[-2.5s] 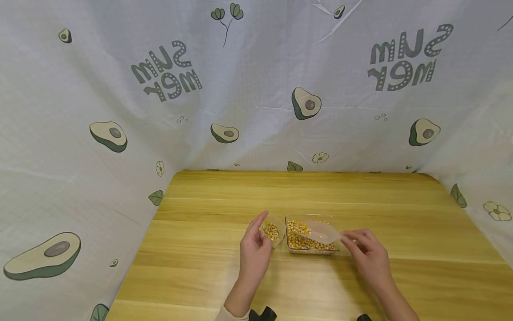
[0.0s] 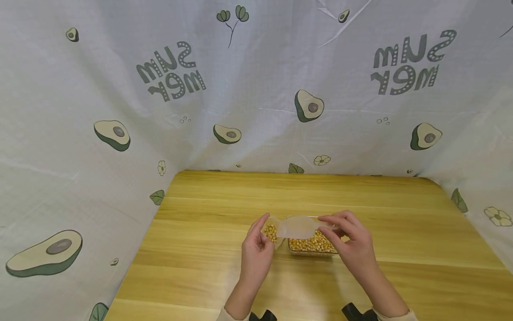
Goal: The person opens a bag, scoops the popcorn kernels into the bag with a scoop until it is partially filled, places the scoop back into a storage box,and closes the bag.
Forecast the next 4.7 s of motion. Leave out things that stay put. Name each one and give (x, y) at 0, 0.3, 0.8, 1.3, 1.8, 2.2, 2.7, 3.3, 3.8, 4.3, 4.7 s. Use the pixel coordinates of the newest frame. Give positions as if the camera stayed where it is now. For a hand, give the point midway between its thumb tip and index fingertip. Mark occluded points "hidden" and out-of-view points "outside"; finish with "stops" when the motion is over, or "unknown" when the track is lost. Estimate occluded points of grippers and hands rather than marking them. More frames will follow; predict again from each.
translucent plastic scoop: (301, 226) (300, 227) (300, 229) (301, 229) (308, 227) (318, 227) (327, 233) (321, 235) (317, 233) stops
right hand: (331, 228) (331, 229) (331, 231) (333, 233) (343, 231) (353, 232) (357, 237) (349, 239) (343, 238) stops

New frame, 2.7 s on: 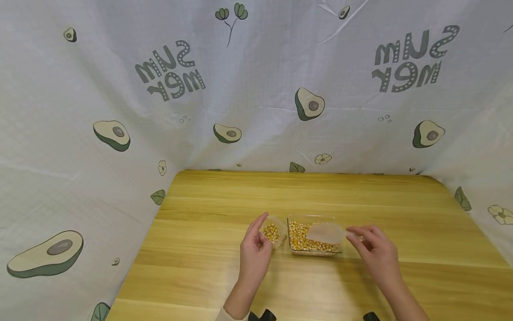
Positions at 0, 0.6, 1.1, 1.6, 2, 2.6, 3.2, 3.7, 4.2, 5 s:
translucent plastic scoop: (328, 233) (322, 234) (318, 232) (317, 231) (317, 231) (317, 230) (318, 227) (317, 223) (310, 224) (302, 226)
right hand: (358, 237) (350, 239) (344, 237) (343, 235) (344, 235) (344, 234) (347, 232) (348, 227) (342, 227) (331, 227)

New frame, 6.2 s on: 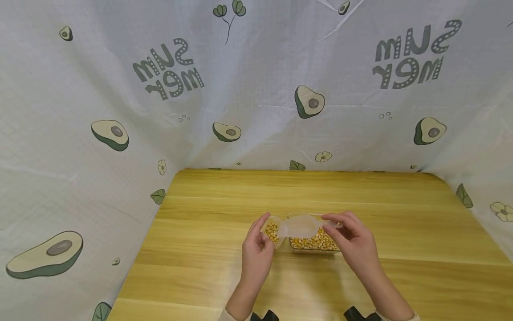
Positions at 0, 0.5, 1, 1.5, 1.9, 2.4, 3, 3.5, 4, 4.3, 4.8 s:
translucent plastic scoop: (304, 226) (315, 219) (325, 225) (323, 227) (322, 228) (323, 229) (326, 227) (333, 222) stops
clear rectangular storage box of popcorn kernels: (313, 237) (313, 237) (313, 237) (313, 237) (313, 237) (315, 237) (318, 235) (325, 229) (328, 227) (331, 229) (331, 229)
right hand: (334, 225) (354, 221) (360, 225) (356, 226) (354, 226) (347, 230) (349, 227) (358, 222) (361, 219) (370, 217) (312, 228)

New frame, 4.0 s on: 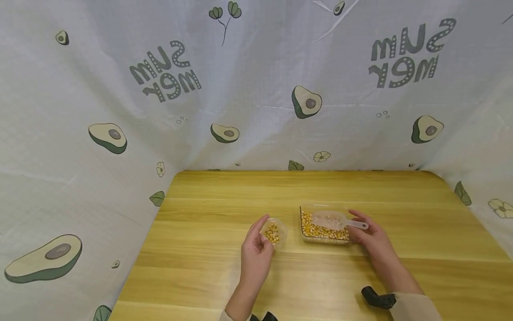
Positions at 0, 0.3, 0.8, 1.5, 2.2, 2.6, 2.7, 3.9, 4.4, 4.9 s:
right hand: (360, 218) (368, 216) (310, 228) (297, 231) (301, 227) (304, 221) (305, 221) (286, 225) stops

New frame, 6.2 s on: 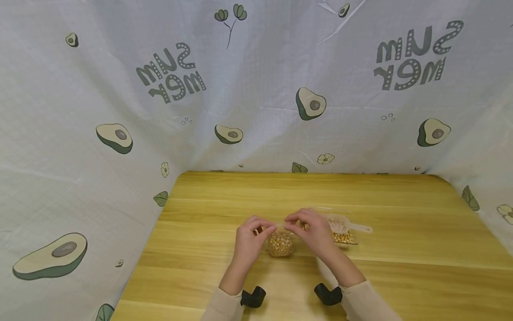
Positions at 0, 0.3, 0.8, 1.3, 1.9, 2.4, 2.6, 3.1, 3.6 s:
right hand: (294, 227) (298, 229) (302, 228) (307, 228) (302, 228) (298, 228) (296, 228) stops

